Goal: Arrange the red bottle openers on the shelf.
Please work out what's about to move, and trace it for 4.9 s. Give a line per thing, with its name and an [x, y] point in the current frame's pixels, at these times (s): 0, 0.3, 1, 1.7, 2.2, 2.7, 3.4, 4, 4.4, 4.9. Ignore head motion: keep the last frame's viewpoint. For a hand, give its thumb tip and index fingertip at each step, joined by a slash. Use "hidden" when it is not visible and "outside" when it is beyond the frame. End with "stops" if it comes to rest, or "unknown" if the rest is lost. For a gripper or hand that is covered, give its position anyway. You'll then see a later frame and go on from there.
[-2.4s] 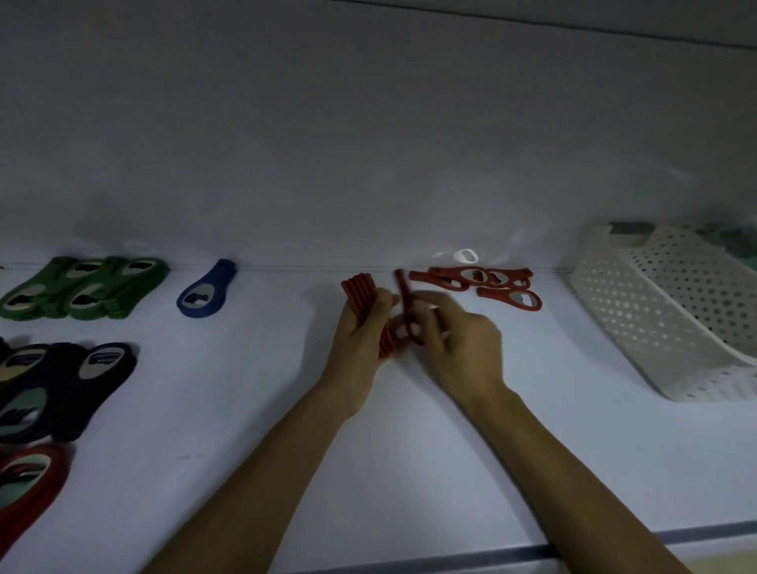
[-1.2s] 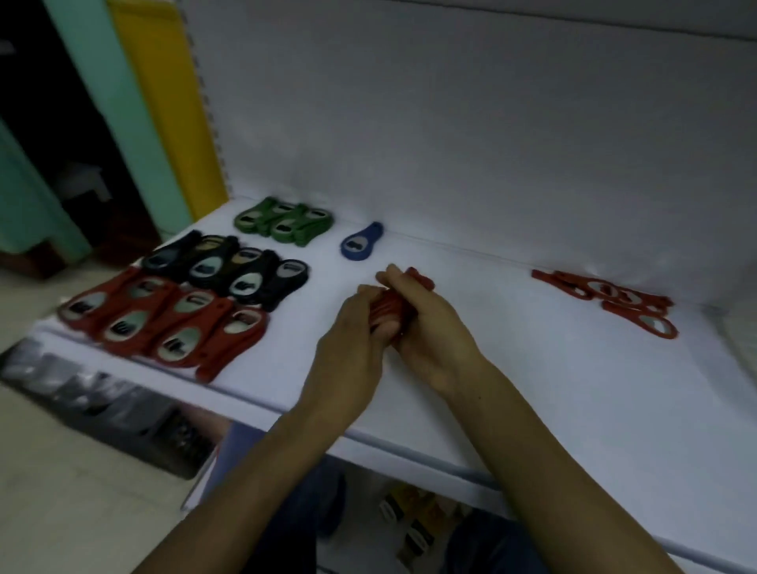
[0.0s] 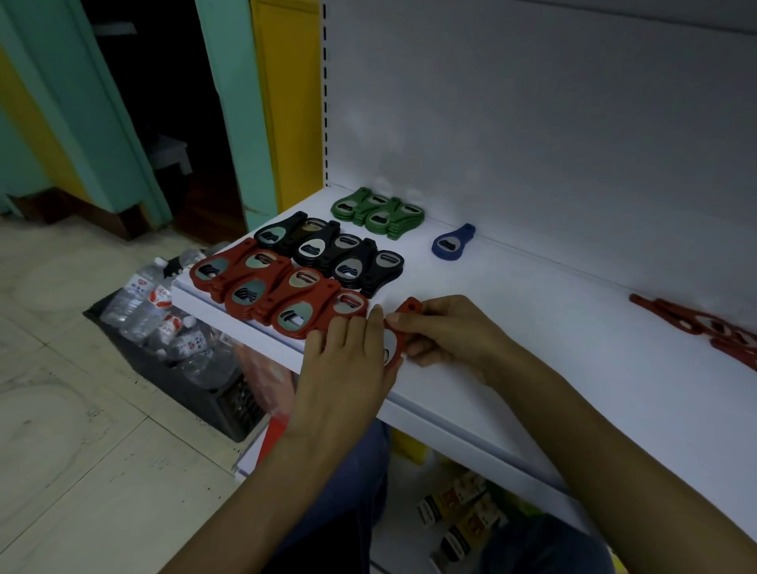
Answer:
stack of red bottle openers: [397, 334] [394, 332] [368, 333] [364, 333] [357, 326] stops
stack of red bottle openers: hidden hidden hidden hidden hidden hidden [632, 304] [612, 300] [613, 299] [615, 307]
red bottle opener: [668, 314] [668, 314] [668, 314] [668, 314] [668, 314] [668, 314] [668, 314] [650, 320] [645, 312] [599, 304]
red bottle opener: hidden hidden hidden hidden hidden hidden outside outside outside [728, 338]
pair of red bottle openers: [733, 341] [733, 341] [733, 341] [733, 341] [733, 341] [749, 337] outside stops
left hand: [390, 349]/[364, 310] [400, 362]/[367, 308] [368, 363]/[336, 302] [341, 352]/[338, 325] [589, 378]/[604, 334] [687, 387]/[693, 343] [663, 317]/[653, 327] [613, 310]/[633, 303] [622, 308]/[635, 305] [626, 315]/[632, 306]
right hand: [385, 316]/[391, 324] [382, 317]/[392, 321] [367, 305]/[373, 313] [360, 299]/[372, 310] [604, 338]/[599, 338] [710, 334]/[747, 319] [642, 337]/[625, 334] [675, 315]/[676, 322] [668, 311]/[668, 322] [722, 340]/[712, 321]

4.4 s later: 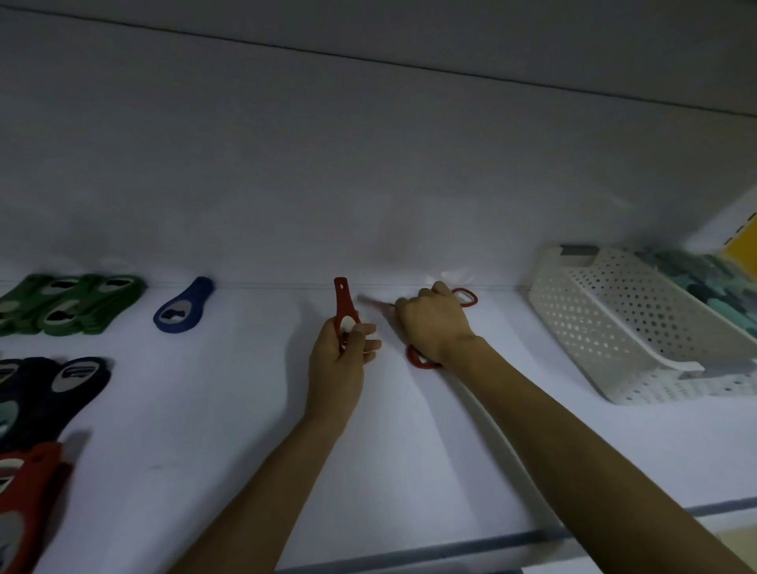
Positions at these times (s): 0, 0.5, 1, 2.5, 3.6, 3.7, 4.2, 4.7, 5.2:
stack of red bottle openers: [345, 317] [352, 322] [357, 323] [362, 333] [389, 346] [385, 349] [134, 513] [24, 562] outside
red bottle opener: [388, 308] [341, 323] [350, 318] [344, 322] hidden hidden hidden hidden hidden
red bottle opener: [461, 297] [446, 306] [386, 315] [374, 335] hidden hidden hidden hidden hidden
left hand: [356, 322]/[363, 316] [362, 327]/[365, 315] [394, 324]/[377, 303] [376, 337]/[372, 315] [387, 358]/[379, 332] [376, 363]/[368, 340] [188, 464]/[166, 430] outside [61, 566]/[53, 523]
right hand: [400, 302]/[406, 310] [446, 306]/[438, 291] [394, 301]/[392, 301] [434, 346]/[437, 344] [366, 325]/[366, 351] [361, 327]/[360, 355] [177, 468]/[166, 433] [131, 486]/[100, 463] [86, 544]/[65, 480]

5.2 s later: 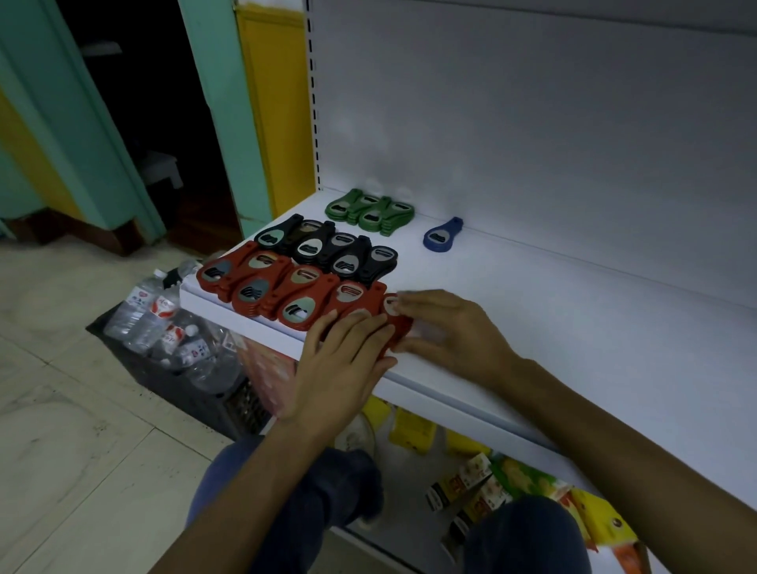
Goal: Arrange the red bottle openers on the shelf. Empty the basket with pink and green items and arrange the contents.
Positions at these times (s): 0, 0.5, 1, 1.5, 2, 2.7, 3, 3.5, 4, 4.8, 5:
pile of wrapped green and blue peelers: outside outside outside outside outside outside outside outside outside [713, 373] [724, 365]
left hand: [391, 347]/[384, 324] [391, 347]/[382, 326] [638, 443]/[645, 355] outside outside outside outside outside outside outside/[725, 329] outside
right hand: [397, 344]/[394, 304] [405, 328]/[401, 301] [636, 431]/[664, 370] outside outside outside outside outside outside outside outside

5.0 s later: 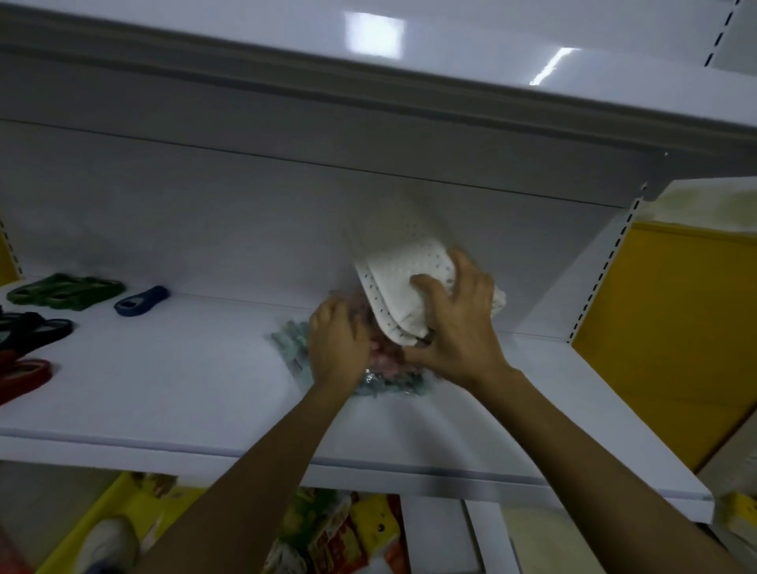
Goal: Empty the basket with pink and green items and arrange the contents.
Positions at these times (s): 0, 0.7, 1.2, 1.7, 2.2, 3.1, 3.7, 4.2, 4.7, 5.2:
white perforated basket: [416, 275] [575, 384] [599, 386] stops
white perforated basket: [396, 286] [584, 348] [609, 349] stops
bunch of wrapped pink peelers: [384, 349] [384, 349] [384, 349] [384, 349] [369, 330] [393, 328] [402, 312] [461, 328] [471, 355] [472, 352]
pile of wrapped green and blue peelers: [310, 353] [327, 352] stops
left hand: [353, 317]/[348, 303] [581, 387]/[550, 352] [474, 368]/[476, 360] [363, 378]/[345, 331] [337, 328]/[346, 333] [366, 309]/[361, 318] [405, 296]/[390, 295] [454, 317]/[460, 317] [503, 402]/[482, 350] [494, 391]/[482, 352]
right hand: [398, 346]/[420, 281] [638, 373]/[628, 395] [567, 391]/[559, 388] [429, 361]/[434, 352] [367, 305]/[386, 335] [392, 323]/[397, 328] [404, 279]/[382, 296] [450, 322]/[454, 329] [504, 373]/[497, 382] [503, 385]/[499, 380]

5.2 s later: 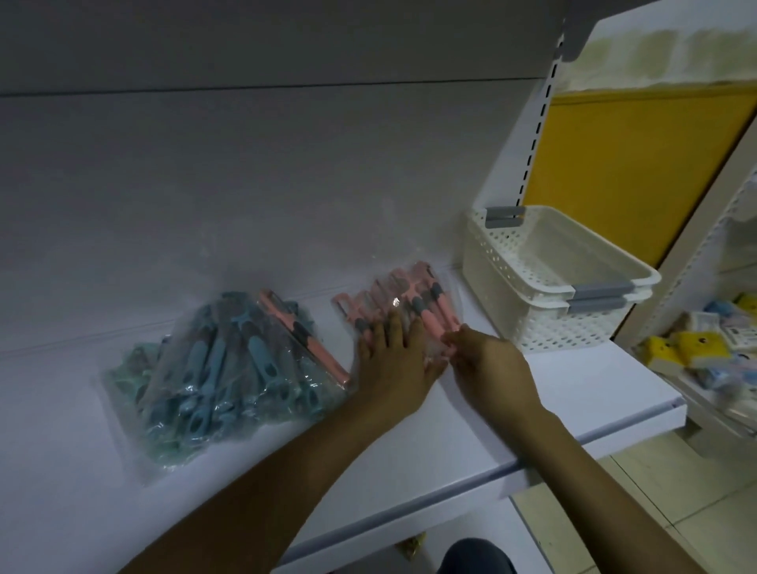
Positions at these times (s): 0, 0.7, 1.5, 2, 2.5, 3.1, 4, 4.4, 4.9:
wrapped pink peeler: [304, 337] [321, 355] [379, 284] hidden hidden hidden hidden hidden hidden
pile of wrapped green and blue peelers: [213, 376] [213, 376] [195, 368] [210, 390] [213, 383] [215, 380] [170, 393] [183, 386] [36, 425]
bunch of wrapped blue peelers: hidden hidden hidden hidden hidden hidden [245, 348] [277, 345] [83, 391]
left hand: [441, 355]/[417, 310] [352, 333]/[348, 269] [314, 359]/[306, 310] [190, 314]/[208, 295] [174, 337]/[188, 331] [181, 348]/[176, 329] [249, 353]/[233, 330] [151, 343]/[142, 327] [38, 376]/[27, 367]
right hand: [450, 348]/[444, 341] [355, 322]/[355, 320] [371, 299]/[392, 299] [243, 313]/[290, 322] [237, 297]/[278, 325] [253, 337]/[269, 330] [198, 308]/[251, 336] [258, 334]/[268, 344] [35, 386]/[87, 388]

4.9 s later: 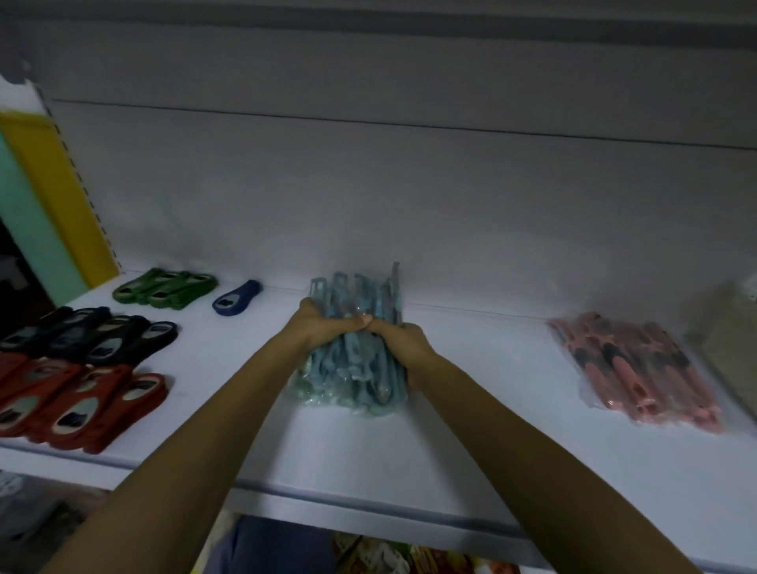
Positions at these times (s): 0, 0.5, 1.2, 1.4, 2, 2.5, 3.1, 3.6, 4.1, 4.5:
pile of wrapped green and blue peelers: [349, 349] [323, 344] [323, 344] [323, 344] [323, 344] [332, 352] [317, 353] [308, 346] stops
bunch of wrapped blue peelers: [388, 337] [470, 337] [508, 359] [505, 348] [491, 342] [484, 338] [484, 338] [484, 338] [522, 377] [514, 365]
bunch of wrapped blue peelers: hidden hidden hidden hidden hidden hidden [397, 328] [463, 328] [510, 357] [517, 354]
left hand: [376, 317]/[340, 306] [422, 335]/[431, 299] [516, 396]/[498, 340] [515, 382]/[507, 331] [502, 380]/[497, 318] [309, 309]/[297, 320] [364, 329]/[343, 323] [406, 297]/[396, 306] [502, 341]/[466, 321] [515, 331]/[509, 297]
right hand: [360, 322]/[370, 335] [449, 321]/[452, 328] [538, 342]/[542, 341] [545, 364]/[533, 371] [495, 356]/[505, 333] [351, 313]/[386, 324] [394, 328]/[395, 327] [457, 322]/[443, 320] [533, 337]/[528, 333] [548, 341]/[537, 324]

